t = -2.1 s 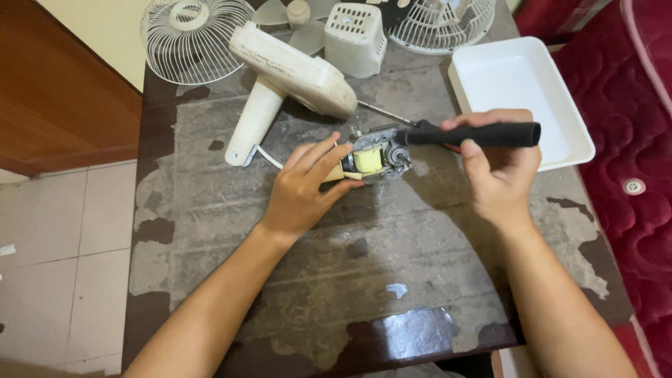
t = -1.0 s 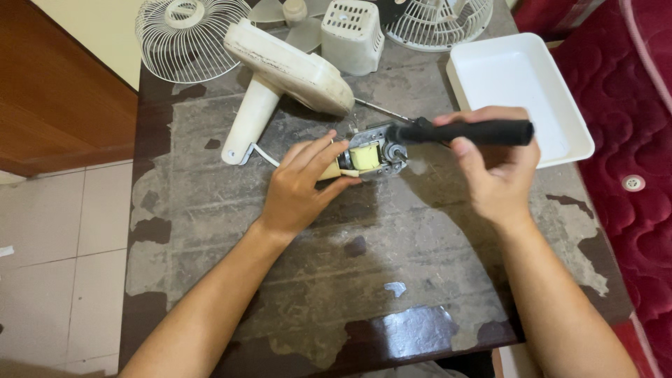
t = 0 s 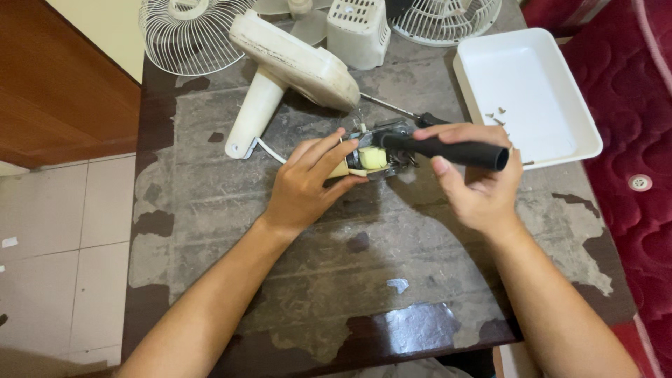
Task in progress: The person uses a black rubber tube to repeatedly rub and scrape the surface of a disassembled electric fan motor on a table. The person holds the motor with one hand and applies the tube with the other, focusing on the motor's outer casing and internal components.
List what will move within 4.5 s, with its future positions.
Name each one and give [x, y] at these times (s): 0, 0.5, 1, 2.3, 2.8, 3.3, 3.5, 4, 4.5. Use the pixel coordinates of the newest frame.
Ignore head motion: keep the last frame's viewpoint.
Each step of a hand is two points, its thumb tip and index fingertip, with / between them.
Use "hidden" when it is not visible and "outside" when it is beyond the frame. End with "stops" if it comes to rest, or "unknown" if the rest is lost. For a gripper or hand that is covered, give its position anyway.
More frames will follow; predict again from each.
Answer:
black tube brush nozzle: [442, 148] [427, 156] [412, 163] [420, 150] [406, 158] [415, 151] [448, 141] [436, 142] [423, 142]
right hand: [435, 157]/[454, 139] [421, 166]/[437, 146] [409, 172]/[422, 154] [402, 161]/[423, 139] [397, 168]/[416, 146] [410, 162]/[425, 140] [436, 146]/[462, 132] [430, 150]/[452, 134] [421, 154]/[435, 133]

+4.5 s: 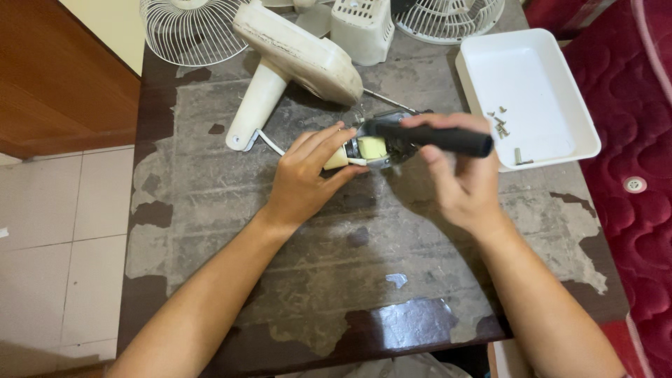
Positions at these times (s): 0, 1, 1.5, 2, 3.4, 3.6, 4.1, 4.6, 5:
black tube brush nozzle: [428, 135] [478, 123] [477, 121] [469, 126] [409, 151] [432, 140] [433, 142] [421, 148] [423, 145]
right hand: [426, 147]/[441, 126] [475, 125]/[489, 113] [474, 121]/[489, 110] [455, 130]/[477, 114] [404, 160]/[419, 136] [416, 150]/[435, 127] [422, 151]/[440, 131] [415, 159]/[433, 137] [419, 155]/[437, 136]

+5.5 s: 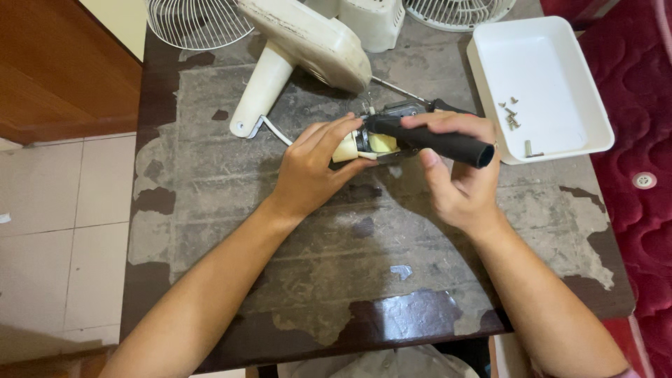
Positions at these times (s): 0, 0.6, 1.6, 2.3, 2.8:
black tube brush nozzle: [428, 139] [453, 130] [467, 125] [445, 129] [471, 116]
right hand: [424, 150]/[443, 130] [442, 136]/[461, 118] [459, 128]/[482, 109] [435, 140]/[457, 122] [460, 126]/[483, 105]

